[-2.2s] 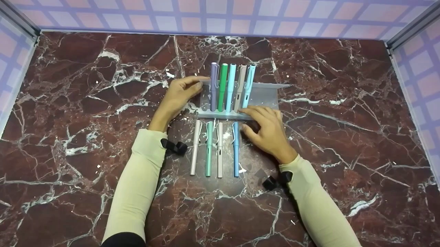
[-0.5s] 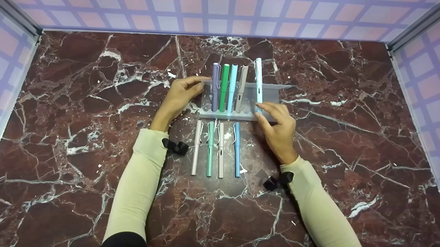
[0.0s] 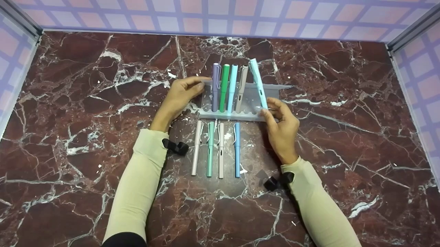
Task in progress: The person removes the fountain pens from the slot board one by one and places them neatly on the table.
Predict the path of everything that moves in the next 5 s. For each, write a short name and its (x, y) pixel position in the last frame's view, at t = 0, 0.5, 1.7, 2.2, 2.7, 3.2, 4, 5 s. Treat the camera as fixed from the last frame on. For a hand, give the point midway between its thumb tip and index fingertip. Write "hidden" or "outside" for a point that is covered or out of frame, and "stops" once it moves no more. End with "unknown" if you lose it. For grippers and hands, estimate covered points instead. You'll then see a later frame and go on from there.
pale blue fountain pen: (259, 84) (271, 83) (277, 99) (273, 103) (270, 111) (267, 117) (262, 133) (263, 143)
right hand: (262, 103) (267, 100) (267, 110) (265, 115) (264, 121) (262, 127) (260, 144) (267, 150)

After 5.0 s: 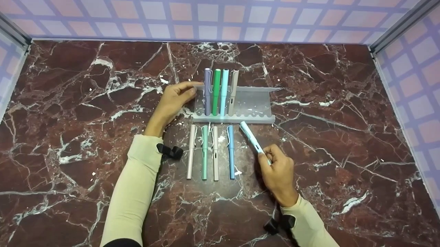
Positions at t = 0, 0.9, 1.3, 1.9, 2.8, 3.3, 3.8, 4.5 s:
pale blue fountain pen: (256, 144) (247, 149) (244, 148) stops
right hand: (260, 151) (251, 159) (246, 157) (243, 159) (250, 141) (252, 124) (252, 107) (232, 100)

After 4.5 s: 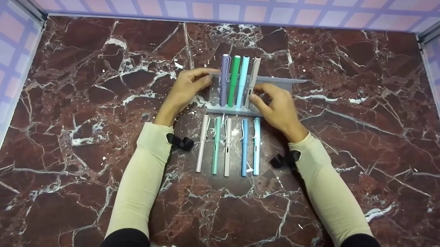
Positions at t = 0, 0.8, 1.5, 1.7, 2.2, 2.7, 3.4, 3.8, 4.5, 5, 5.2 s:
taupe fountain pen: (252, 82) (252, 83) (255, 84) (255, 84) (262, 85) (273, 83) (287, 87) (289, 93) (289, 105) (289, 116) (289, 122)
right hand: (250, 91) (248, 95) (250, 95) (249, 95) (255, 93) (264, 89) (275, 95) (278, 102) (281, 113) (281, 123) (281, 129)

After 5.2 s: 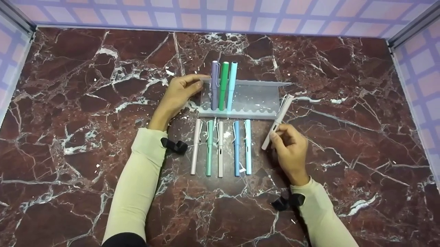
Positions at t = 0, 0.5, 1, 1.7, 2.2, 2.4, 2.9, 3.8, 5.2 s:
taupe fountain pen: (277, 122) (275, 133) (274, 142) (265, 142) (263, 144) (263, 145) (259, 146) stops
right hand: (270, 129) (269, 139) (268, 149) (262, 149) (263, 151) (263, 151) (261, 152) (260, 152) (271, 122)

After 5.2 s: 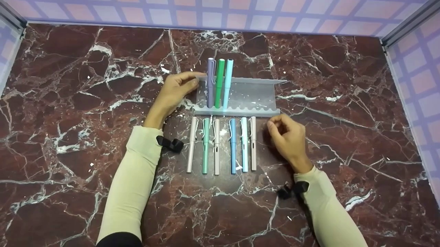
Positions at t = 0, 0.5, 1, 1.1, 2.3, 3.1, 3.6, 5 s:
sky blue fountain pen: (228, 84) (228, 84) (228, 84) (228, 84) (228, 84) (234, 77) (243, 77) (264, 98)
right hand: (267, 120) (270, 104) (253, 93) (251, 92) (227, 97) (233, 92) (240, 92) (260, 109)

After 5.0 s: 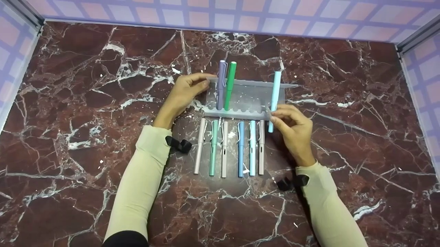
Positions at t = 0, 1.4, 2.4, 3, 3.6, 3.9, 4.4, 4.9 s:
sky blue fountain pen: (274, 102) (280, 142) (277, 147) (274, 147) stops
right hand: (269, 113) (275, 150) (272, 154) (270, 154) (268, 154) (270, 152) (274, 149) (280, 142)

